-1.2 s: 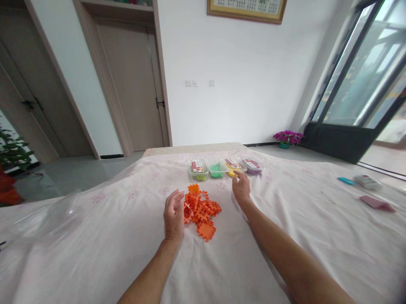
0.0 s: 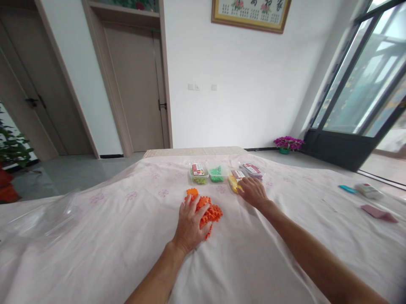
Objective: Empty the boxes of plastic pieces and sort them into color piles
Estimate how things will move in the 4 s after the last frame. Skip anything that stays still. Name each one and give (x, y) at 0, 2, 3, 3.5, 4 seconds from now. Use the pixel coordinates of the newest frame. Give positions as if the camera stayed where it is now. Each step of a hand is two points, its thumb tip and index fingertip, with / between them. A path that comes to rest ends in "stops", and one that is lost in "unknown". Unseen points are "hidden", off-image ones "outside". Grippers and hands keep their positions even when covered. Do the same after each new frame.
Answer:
clear plastic tub for yellow pieces: (237, 181) (201, 207) (184, 210) (194, 217) (193, 215)
clear labelled lid of the yellow-piece tub: (239, 176) (204, 200) (188, 204) (199, 213) (199, 210)
bunch of orange plastic pieces: (204, 213) (219, 235) stops
bunch of yellow plastic flower discs: (234, 183) (200, 207) (181, 211) (191, 220) (189, 219)
right hand: (239, 187)/(241, 187) (209, 201)/(208, 198) (202, 209)/(197, 201) (209, 190)/(206, 189) (211, 189)/(211, 193)

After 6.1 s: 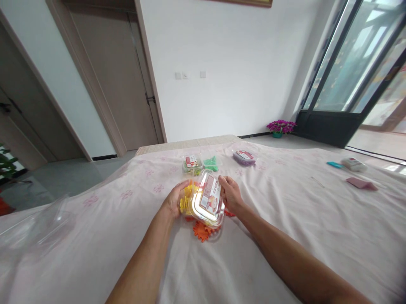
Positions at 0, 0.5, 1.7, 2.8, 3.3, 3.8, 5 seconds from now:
clear labelled lid of the yellow-piece tub: (209, 198) (229, 185) (203, 201) hidden hidden hidden hidden
bunch of orange plastic pieces: (206, 227) (206, 227) (206, 227) (206, 227) (206, 227) (206, 227) (202, 210)
bunch of yellow plastic flower discs: (189, 201) hidden (203, 215) (203, 215) (203, 215) (202, 215) (206, 209)
right hand: (220, 177)/(222, 185) (228, 172)/(224, 181) (215, 178)/(214, 182) (214, 186)/(212, 185) (211, 188)/(208, 184) (203, 203)/(199, 195) (208, 197)/(206, 188)

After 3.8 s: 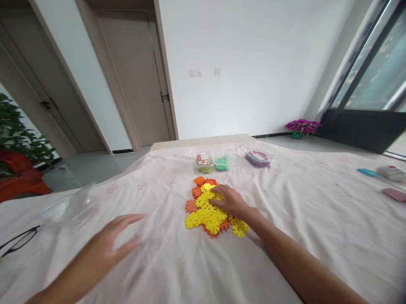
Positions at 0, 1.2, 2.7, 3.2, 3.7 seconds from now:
bunch of orange plastic pieces: (207, 207) (212, 207) (222, 218) (221, 225) (221, 225)
left hand: (150, 245)/(153, 218) (216, 211)/(216, 194) (201, 200)/(195, 189) (186, 192)/(186, 187) (186, 192)/(184, 186)
right hand: (214, 201)/(210, 192) (218, 195)/(217, 186) unknown

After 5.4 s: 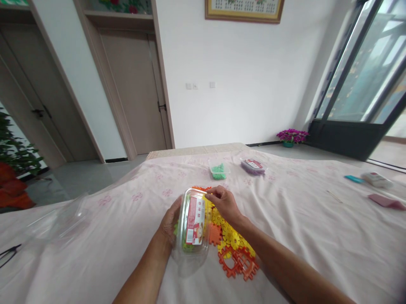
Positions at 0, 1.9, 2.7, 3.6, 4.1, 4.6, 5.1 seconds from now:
clear plastic tub for lime-green pieces: (190, 230) (182, 198) (193, 220) hidden hidden (137, 190) (137, 190)
clear labelled lid of the lime-green-piece tub: (194, 220) (225, 187) (198, 211) hidden hidden (138, 185) (138, 185)
bunch of lime-green plastic pieces: (187, 235) (230, 230) (230, 230) (230, 230) (230, 230) (219, 239) (215, 232)
left hand: (186, 199)/(199, 200) (182, 177)/(184, 177) (188, 189)/(189, 187) unknown
right hand: (206, 195)/(207, 195) (236, 182)/(236, 189) (210, 191)/(212, 194) (222, 183)/(220, 183) (224, 191)/(221, 191) (220, 188)/(210, 188) (220, 191)/(214, 191)

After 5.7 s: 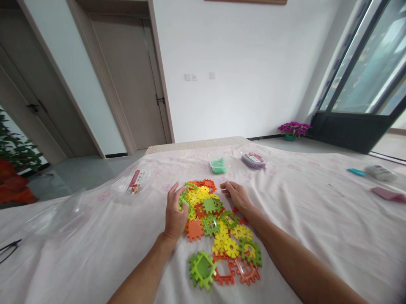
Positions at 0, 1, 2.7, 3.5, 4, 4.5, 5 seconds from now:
bunch of orange plastic pieces: (208, 226) (212, 219) (203, 211) (207, 210) (206, 212) (207, 211) (204, 216)
bunch of yellow plastic flower discs: (214, 221) (210, 216) (196, 208) (205, 212) stops
bunch of lime-green plastic pieces: (209, 221) (201, 219) (198, 222) (188, 214) (185, 214) (190, 211) (198, 212)
left hand: (181, 203)/(187, 189) (205, 217)/(207, 203) (251, 279)/(246, 235) (205, 245)/(211, 218) (204, 267)/(217, 254) (188, 199)/(179, 189) (196, 198)/(196, 189)
right hand: (225, 183)/(220, 189) (220, 189)/(217, 188) (228, 197)/(220, 187) (228, 205)/(219, 189) (235, 226)/(225, 212) (216, 201)/(215, 187) (208, 198)/(208, 183)

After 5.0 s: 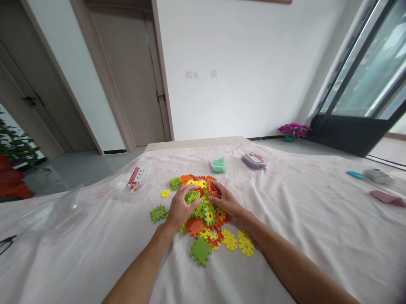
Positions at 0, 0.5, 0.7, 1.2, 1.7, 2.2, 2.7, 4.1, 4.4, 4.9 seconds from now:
clear lidded box of purple pieces: (254, 160) (254, 160) (254, 160) (254, 160) (253, 160) (255, 164) (240, 174) (183, 194) stops
left hand: (197, 198)/(196, 188) (188, 198)/(191, 193) (188, 197)/(190, 192) (178, 196)/(181, 188) (177, 198)/(175, 185) (180, 196)/(175, 188) (180, 196)/(177, 190) (175, 189)/(179, 183) (179, 191)/(183, 183) (185, 192)/(183, 183)
right hand: (209, 197)/(209, 182) (243, 177)/(246, 166) (250, 175)/(251, 165) (254, 173)/(254, 162) (255, 170)/(254, 162) (252, 166)/(253, 166) (234, 176)/(236, 177) (201, 203)/(199, 207) (199, 200)/(200, 203) (201, 196)/(202, 202)

